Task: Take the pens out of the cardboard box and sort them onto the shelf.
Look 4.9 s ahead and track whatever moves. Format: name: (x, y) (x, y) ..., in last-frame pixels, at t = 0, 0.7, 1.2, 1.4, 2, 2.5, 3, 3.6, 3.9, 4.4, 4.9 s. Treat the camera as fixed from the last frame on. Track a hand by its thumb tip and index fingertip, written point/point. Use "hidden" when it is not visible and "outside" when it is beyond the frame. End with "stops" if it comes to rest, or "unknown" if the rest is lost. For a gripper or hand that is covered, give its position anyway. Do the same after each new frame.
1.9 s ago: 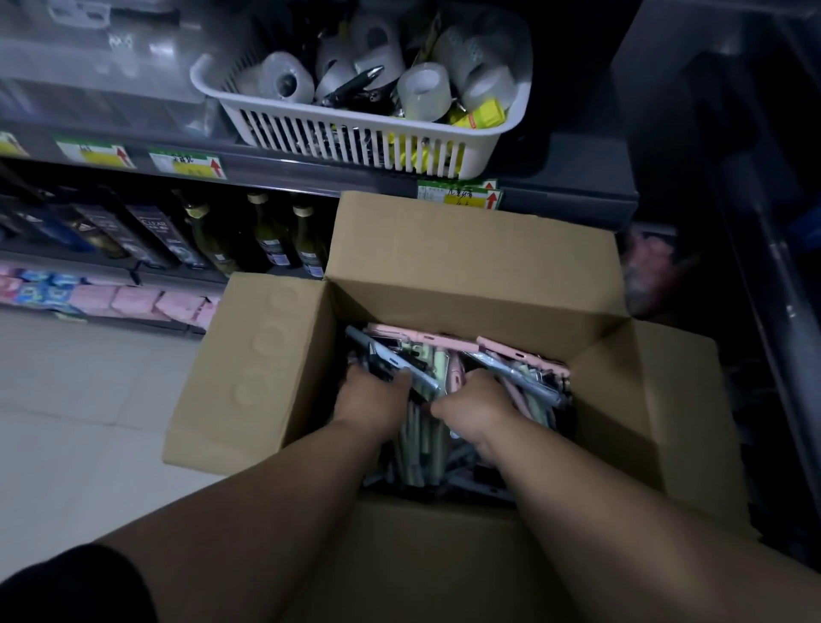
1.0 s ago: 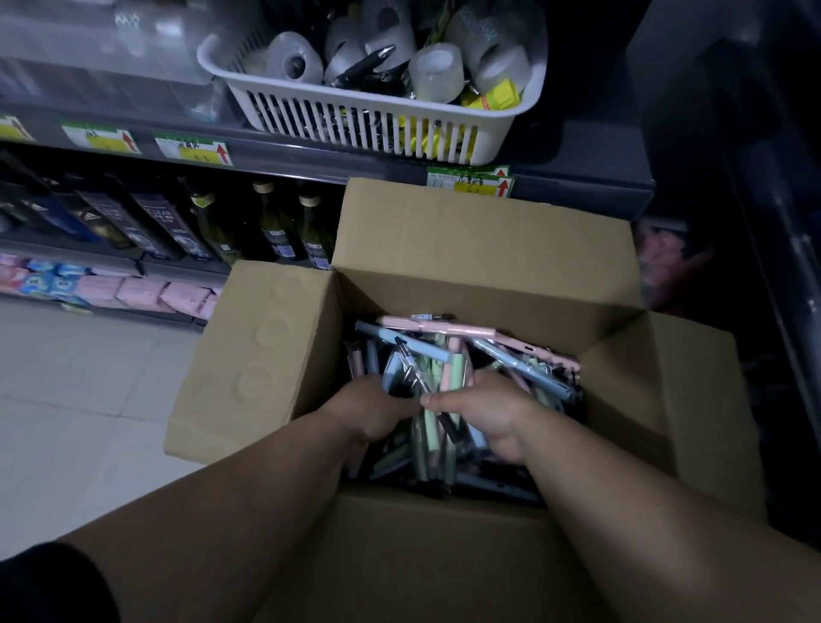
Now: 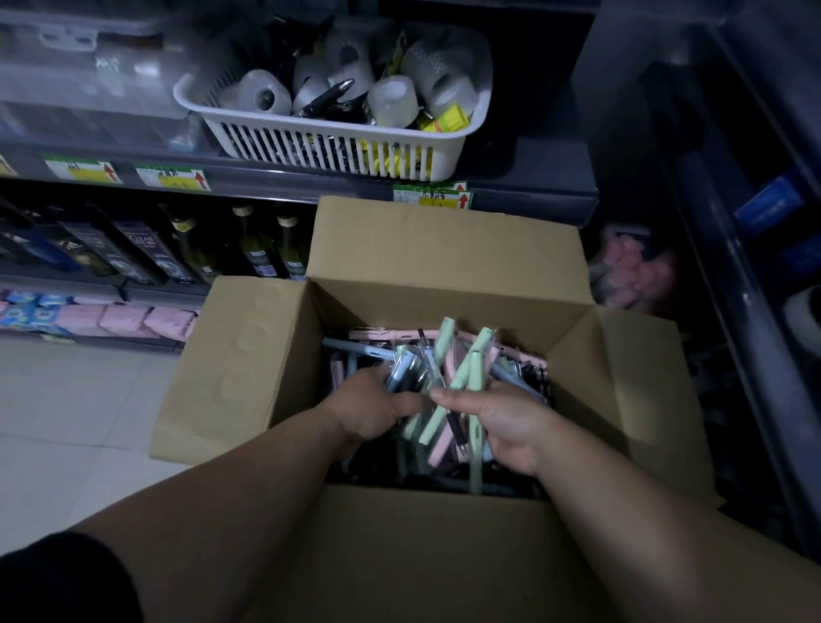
bunch of mostly black pens: (389, 396) (387, 366) (449, 424) outside hidden hidden hidden hidden hidden hidden hidden
bunch of green and pink pens: (462, 398) (522, 382) (637, 539) outside hidden hidden hidden hidden hidden hidden hidden
left hand: (432, 404)/(420, 392) (428, 340)/(420, 342) (548, 415)/(541, 401) outside unknown
right hand: (423, 399)/(427, 390) (476, 376)/(480, 357) (554, 464)/(580, 438) outside unknown

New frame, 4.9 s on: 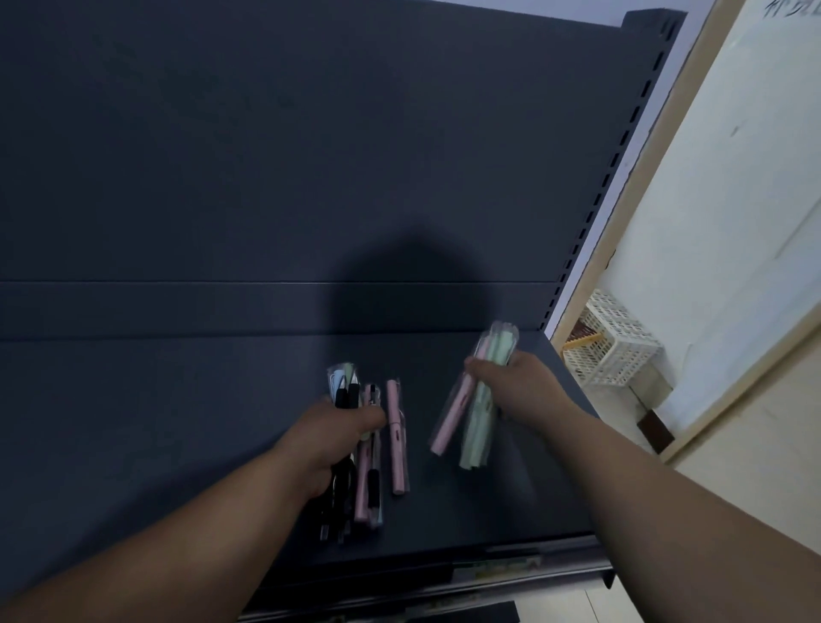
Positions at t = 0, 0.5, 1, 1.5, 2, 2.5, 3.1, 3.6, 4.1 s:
bunch of mostly black pens: (346, 452) (345, 451) (343, 446) (329, 443) (327, 437) (334, 456) (347, 442) (351, 445) (354, 446)
bunch of green and pink pens: (480, 396) (477, 430) (478, 430) (465, 409) (473, 418) stops
pink pen: (396, 437) (396, 437) (396, 437) (434, 421) (434, 399) hidden hidden hidden hidden
left hand: (384, 419)/(380, 416) (382, 422)/(377, 418) (378, 417)/(377, 414) (369, 413)/(368, 407) (363, 397)/(361, 389) (374, 421)/(375, 420) (384, 411)/(378, 413) (385, 394)/(384, 399) (402, 395)/(379, 401)
right hand: (467, 359)/(477, 380) (464, 401)/(493, 368) (462, 399)/(481, 376) (422, 407)/(436, 374) (347, 423)/(365, 405) (406, 402)/(419, 408) (418, 414)/(440, 384) (415, 379)/(419, 400) (430, 381)/(438, 403)

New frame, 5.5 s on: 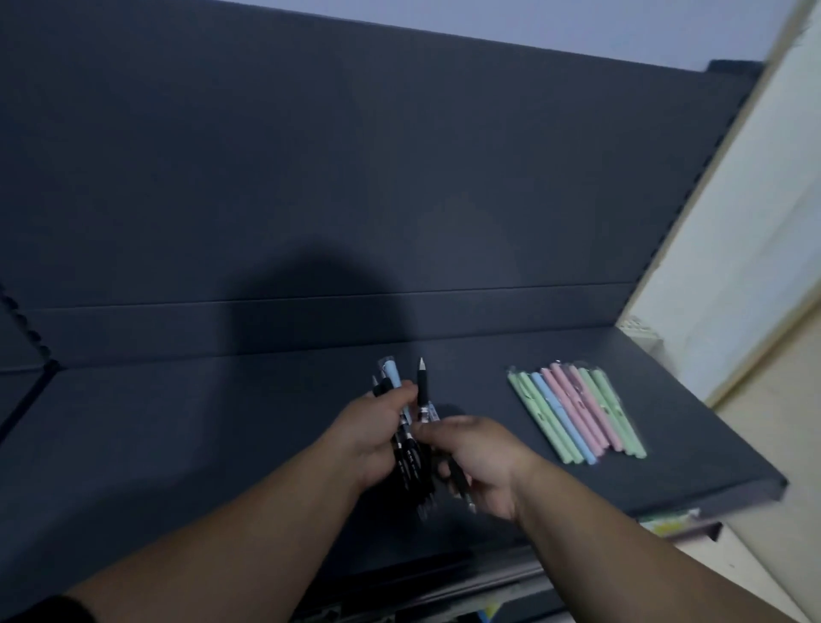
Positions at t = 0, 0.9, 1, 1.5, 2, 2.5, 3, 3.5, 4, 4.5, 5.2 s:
bunch of mostly black pens: (407, 447) (527, 431) (527, 440) (503, 443) (236, 464) (100, 534) (123, 486) (118, 459) (111, 480) (120, 458) (147, 443)
light blue pen: (399, 398) (519, 416) (522, 420) (533, 418) stops
black pen with silver trim: (425, 411) (572, 401) (574, 402) (550, 396) (323, 413) (231, 460) (245, 454) (265, 437) (235, 444) (180, 450) hidden
clear gel pen with black grip: (449, 452) (604, 403) (608, 401) (581, 388) (376, 405) (242, 444) (238, 445) (263, 424) (255, 422) (171, 443) (280, 434)
left hand: (423, 391)/(426, 394) (529, 425)/(516, 422) (532, 429)/(518, 423) (518, 394)/(506, 399) (278, 385)/(277, 396) (210, 462)/(196, 467) (184, 471)/(158, 431) (125, 463)/(162, 439) (128, 452)/(136, 417) (151, 435)/(149, 410) (198, 448)/(189, 404)
right hand: (410, 429)/(416, 440) (572, 409)/(614, 421) (571, 407)/(616, 418) (542, 385)/(581, 411) (358, 413)/(375, 433) (246, 454)/(250, 438) (233, 454)/(264, 461) (295, 431)/(281, 435) (233, 427)/(272, 439) (175, 443)/(194, 452) (308, 438)/(275, 448)

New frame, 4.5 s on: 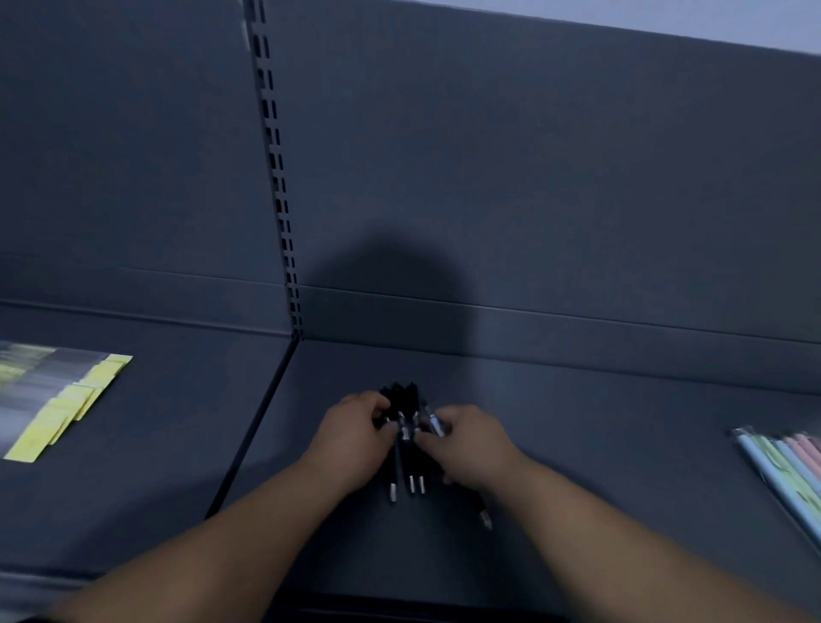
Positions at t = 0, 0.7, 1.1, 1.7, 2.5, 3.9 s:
bunch of mostly black pens: (402, 437) (425, 429) (428, 430) (425, 430) (436, 427) (421, 512)
black pen with silver trim: (417, 437) hidden hidden hidden hidden (441, 513)
clear gel pen with black grip: (443, 434) (531, 448) (533, 452) (531, 444) (558, 455) (594, 546)
left hand: (396, 417)/(388, 392) (439, 440)/(423, 395) (439, 444)/(419, 399) (437, 452)/(418, 406) (446, 439)/(425, 392) outside
right hand: (418, 430)/(430, 442) (538, 455)/(501, 457) (543, 448)/(536, 442) (545, 448)/(537, 440) (560, 440)/(536, 441) outside/(312, 622)

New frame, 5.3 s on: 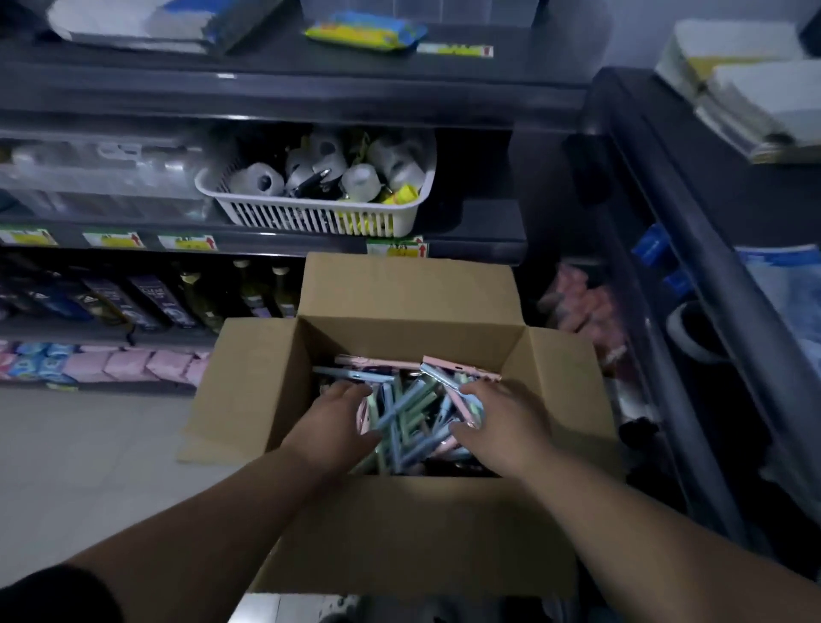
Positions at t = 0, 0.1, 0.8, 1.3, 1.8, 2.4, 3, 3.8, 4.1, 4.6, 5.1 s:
bunch of pink and blue pens: hidden hidden (439, 391) (451, 371) (449, 420) (430, 408) (425, 410) (444, 385) (487, 366) outside hidden
black pen with silver trim: hidden hidden hidden hidden hidden hidden hidden (396, 357) (436, 318) (711, 335) hidden
light blue pen: hidden hidden hidden hidden hidden hidden hidden hidden (403, 405) (625, 559) hidden
mint green pen: hidden hidden hidden hidden hidden hidden hidden (378, 375) (412, 342) (652, 432) hidden
left hand: (383, 427)/(372, 377) (383, 420)/(375, 372) (360, 378)/(367, 363) (388, 362)/(372, 362) (401, 409)/(378, 389) (397, 386)/(384, 380) (393, 411)/(362, 382) (399, 373)/(398, 371) (439, 341)/(435, 340) (770, 414)/(754, 434) unknown
right hand: (452, 416)/(460, 382) (448, 412)/(457, 376) (447, 397)/(439, 375) (440, 355)/(446, 364) (438, 425)/(452, 431) (397, 407)/(411, 412) (384, 418)/(406, 420) (422, 390)/(425, 381) (460, 359)/(466, 356) outside unknown

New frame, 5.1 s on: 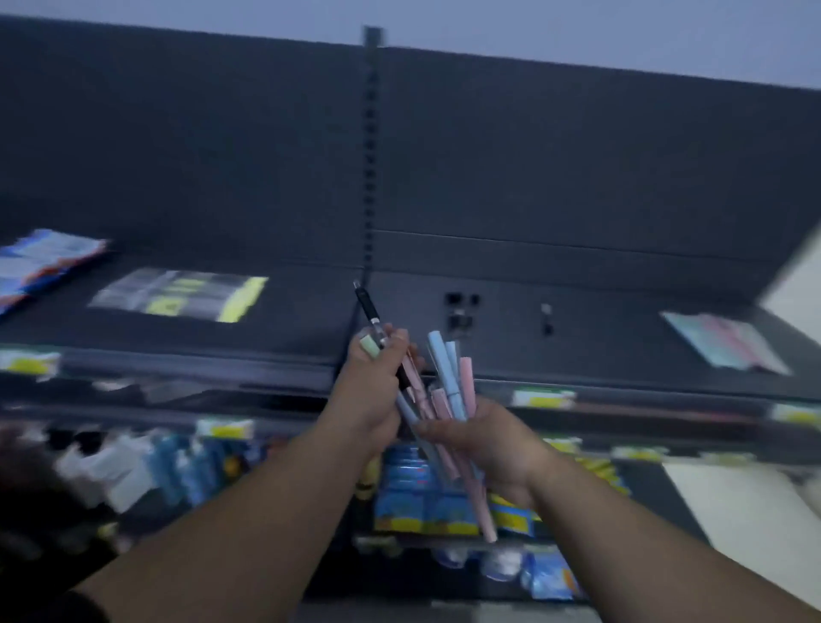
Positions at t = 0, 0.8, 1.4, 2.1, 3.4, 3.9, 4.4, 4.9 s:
bunch of pink and blue pens: (455, 417) (583, 324) (518, 297) (586, 293) (766, 318) (752, 323) (743, 324) (736, 324)
black pen with silver trim: (378, 328) (497, 263) (436, 321) (440, 307) stops
light blue pen: (410, 414) (581, 285) (515, 254) (593, 245) (778, 282) (774, 295) stops
mint green pen: (382, 362) (554, 296) (494, 271) (567, 259) (759, 297) (737, 303) (684, 327) (695, 341)
left hand: (405, 335)/(400, 337) (510, 244)/(510, 243) (447, 303)/(432, 294) (549, 268)/(555, 274) (684, 330)/(695, 322) (674, 309)/(671, 299) (667, 323)/(650, 321) (697, 297)/(696, 310)
right hand: (412, 432)/(418, 428) (560, 327)/(564, 328) (499, 297)/(501, 298) (566, 293)/(561, 295) (750, 316)/(749, 324) (733, 321)/(732, 327) (722, 321)/(719, 325) (714, 324)/(716, 326)

